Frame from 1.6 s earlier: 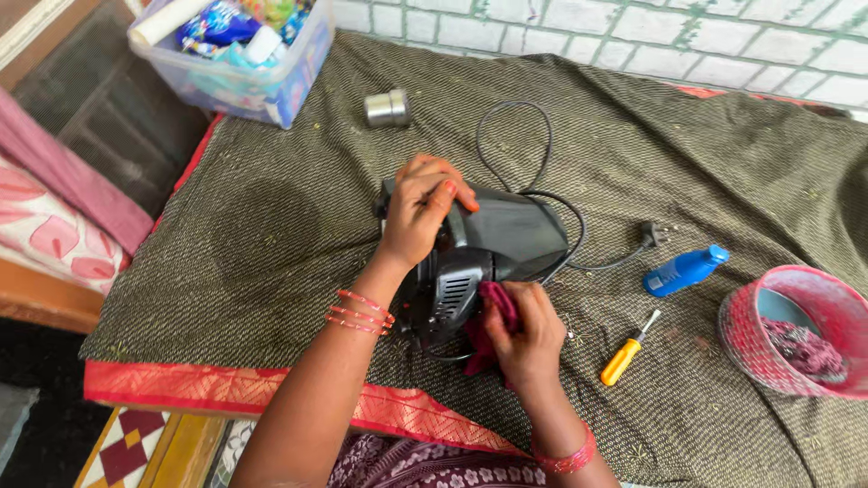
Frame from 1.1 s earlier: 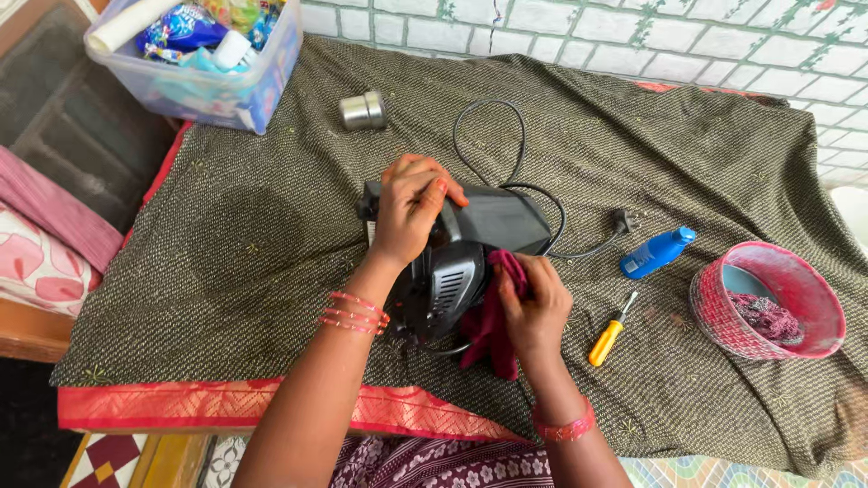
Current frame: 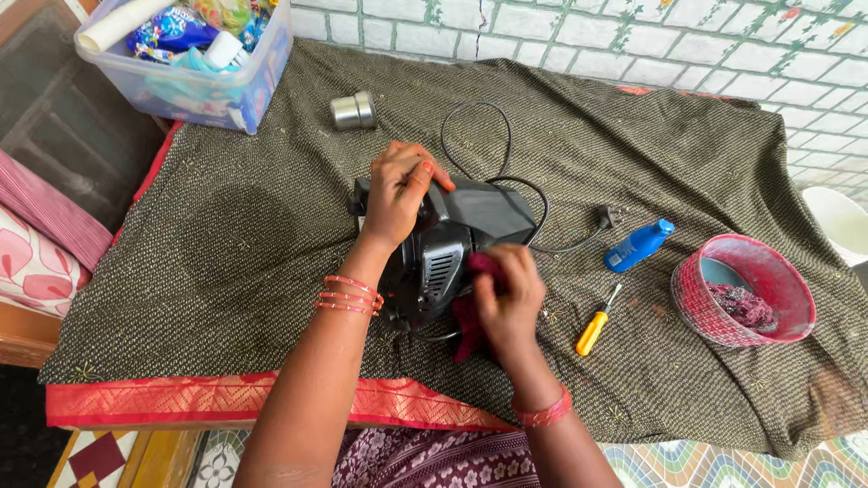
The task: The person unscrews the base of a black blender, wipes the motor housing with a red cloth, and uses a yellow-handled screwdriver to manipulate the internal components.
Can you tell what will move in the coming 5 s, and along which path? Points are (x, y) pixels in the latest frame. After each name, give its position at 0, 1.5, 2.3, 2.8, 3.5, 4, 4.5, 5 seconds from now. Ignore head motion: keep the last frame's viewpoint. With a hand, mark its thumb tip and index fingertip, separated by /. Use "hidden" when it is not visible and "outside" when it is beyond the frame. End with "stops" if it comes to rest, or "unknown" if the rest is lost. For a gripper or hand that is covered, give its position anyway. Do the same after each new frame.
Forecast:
dark red cloth: (475, 309) (475, 333) (478, 328) (481, 346) (496, 367) (471, 367) (473, 371) (477, 358)
yellow-handled screwdriver: (597, 323) (597, 323) (597, 323) (597, 323) (597, 323) (555, 368) (487, 409) (505, 357)
left hand: (433, 161)/(445, 183) (437, 168)/(448, 188) (435, 166)/(447, 189) (433, 167)/(438, 168) (487, 348)/(473, 343) (425, 366)/(418, 357) (441, 378)/(442, 359) (461, 347)/(451, 309)
right hand: (488, 274)/(487, 257) (458, 316)/(451, 296) (470, 285)/(480, 276) (483, 325)/(480, 319) (630, 298)/(640, 303) (589, 402)/(577, 376) (495, 437)/(485, 402) (502, 366)/(505, 334)

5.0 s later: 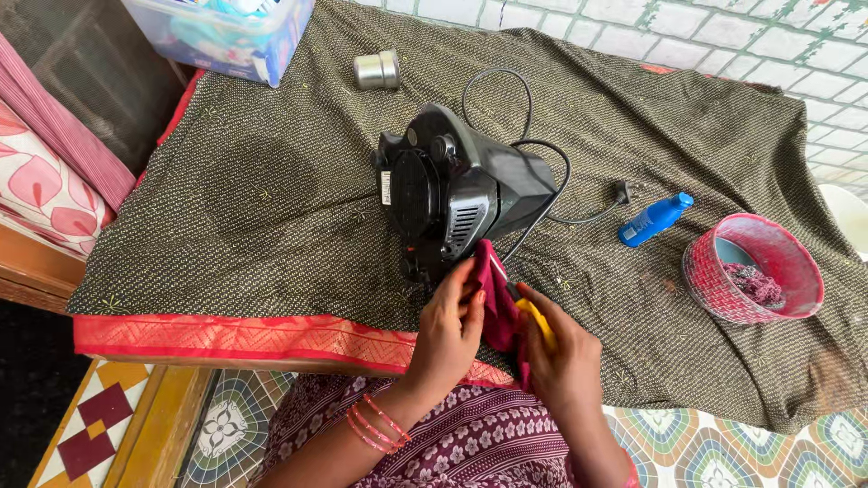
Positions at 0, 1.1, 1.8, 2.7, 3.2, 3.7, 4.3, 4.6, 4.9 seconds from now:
dark red cloth: (496, 305) (464, 323) (494, 325) (491, 296) (488, 296) (486, 300) (476, 299) (468, 286) (461, 300)
yellow-handled screwdriver: (523, 306) (503, 289) (528, 242) (511, 213) (536, 280) (524, 264) (495, 260) (458, 302) (497, 309)
left hand: (481, 294)/(473, 258) (453, 312)/(452, 296) (491, 285)/(485, 283) (473, 270)/(483, 239) (465, 267)/(480, 236) (469, 275)/(478, 248) (460, 282)/(464, 262) (455, 268)/(447, 238) (444, 235)/(439, 199)
right hand: (520, 314)/(524, 285) (483, 330)/(493, 313) (504, 270)/(513, 264) (488, 241)/(494, 228) (533, 302)/(545, 280) (523, 284)/(532, 262) (498, 292)/(510, 274) (474, 323)/(472, 310) (504, 333)/(507, 307)

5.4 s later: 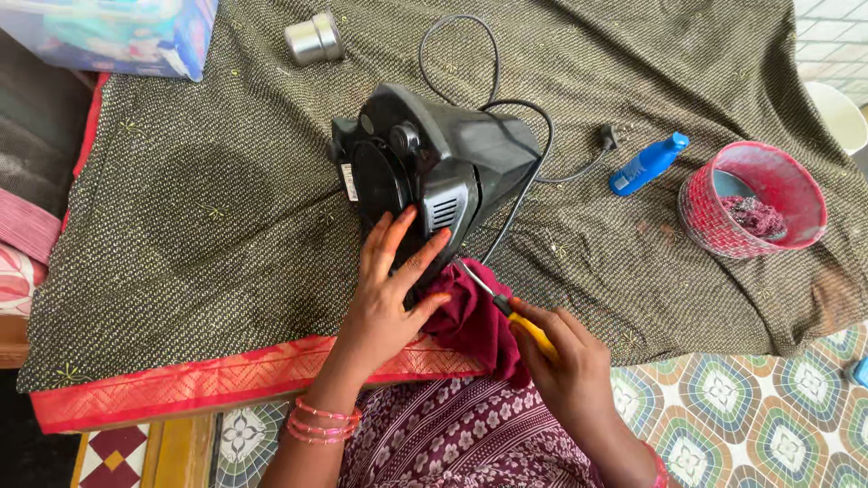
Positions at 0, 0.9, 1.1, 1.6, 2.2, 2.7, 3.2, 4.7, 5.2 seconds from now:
yellow-handled screwdriver: (510, 312) (486, 297) (495, 294) (510, 303) (499, 313) (493, 320) (484, 316) (487, 340) (488, 328)
left hand: (447, 297)/(448, 236) (453, 289)/(448, 237) (449, 286)/(447, 237) (451, 279)/(443, 235) (445, 278)/(446, 240) (445, 283)/(447, 238) (442, 281)/(445, 237) (415, 275)/(442, 238) (422, 280)/(448, 242)
right hand: (513, 332)/(516, 303) (494, 338)/(500, 304) (504, 326)/(509, 292) (515, 322)/(520, 291) (502, 334)/(505, 306) (497, 337)/(501, 313) (492, 340)/(498, 316) (490, 356)/(496, 333) (490, 345)/(496, 323)

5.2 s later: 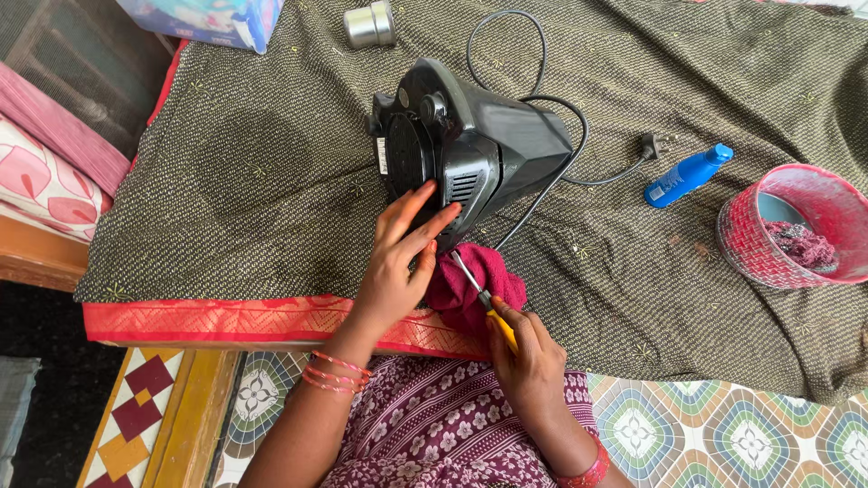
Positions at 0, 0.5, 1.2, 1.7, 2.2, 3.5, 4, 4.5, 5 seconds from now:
yellow-handled screwdriver: (490, 305) (492, 310) (493, 317) (487, 303) (491, 307) (468, 295) (497, 319) (481, 316) (479, 315)
left hand: (433, 248)/(460, 212) (453, 266)/(432, 269) (439, 264)/(428, 258) (427, 256)/(418, 237) (443, 262)/(434, 257) (424, 251)/(417, 239) (419, 258)/(406, 258) (436, 272)/(417, 265) (436, 286)/(418, 275)
right hand: (490, 322)/(498, 300) (495, 326)/(500, 301) (498, 335)/(502, 311) (484, 318)/(490, 294) (487, 321)/(493, 299) (474, 318)/(474, 290) (499, 331)/(495, 304) (481, 328)/(480, 301) (484, 324)/(482, 301)

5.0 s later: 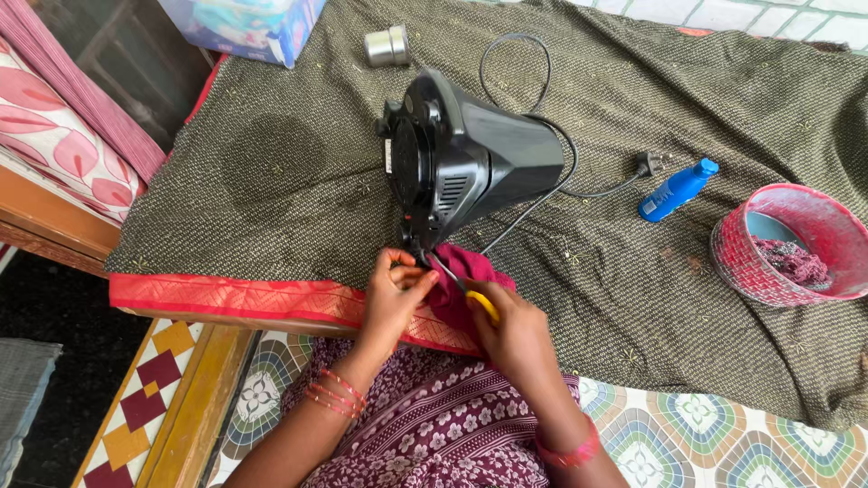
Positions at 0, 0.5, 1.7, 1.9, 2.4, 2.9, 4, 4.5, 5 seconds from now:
black blender motor base: (465, 157) (465, 157) (466, 150) (474, 155) (455, 106) (465, 150) (481, 180) (483, 193) (462, 185)
dark red cloth: (464, 287) (475, 309) (516, 97) (560, 141) (580, 5) (506, 20) (440, 187) (425, 311) (477, 205)
yellow-handled screwdriver: (467, 290) (539, 248) stops
left hand: (432, 272)/(416, 261) (461, 332)/(450, 318) (438, 163)/(392, 134) (429, 160)/(388, 133) (353, 159)/(405, 131) (406, 235)/(414, 229) (362, 192)/(363, 167) (362, 194)/(367, 179) (447, 97)/(442, 57)
right hand: (472, 306)/(472, 285) (524, 300)/(543, 265) (532, 113)/(534, 95) (565, 101)/(554, 106) (560, 11)/(565, 16) (500, 42)/(510, 25) (420, 207)/(407, 161) (424, 331)/(396, 302) (468, 223)/(510, 180)

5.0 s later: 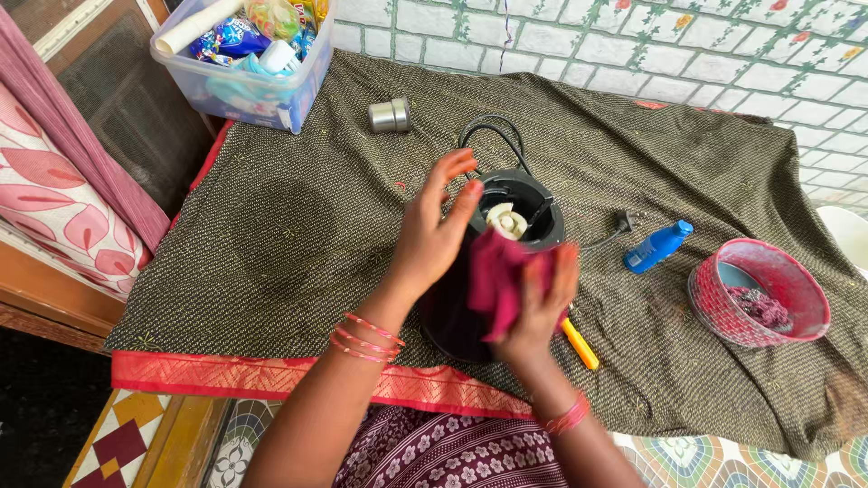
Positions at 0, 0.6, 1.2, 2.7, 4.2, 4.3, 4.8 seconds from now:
black blender motor base: (491, 264) (473, 273) (459, 273) (494, 241) (497, 248) (507, 248) (517, 263)
dark red cloth: (505, 282) (543, 322) (477, 205) (538, 177) (535, 207) (509, 229) (349, 321)
left hand: (475, 189)/(467, 154) (440, 264)/(415, 222) (436, 269)/(412, 233) (474, 317)/(453, 282) (507, 320)/(491, 303) (500, 327)/(488, 313) (380, 375)/(360, 347)
right hand: (491, 295)/(532, 258) (537, 324)/(559, 284) (500, 220)/(479, 185) (546, 183)/(533, 177) (557, 201)/(554, 150) (492, 228)/(490, 176) (384, 330)/(356, 271)

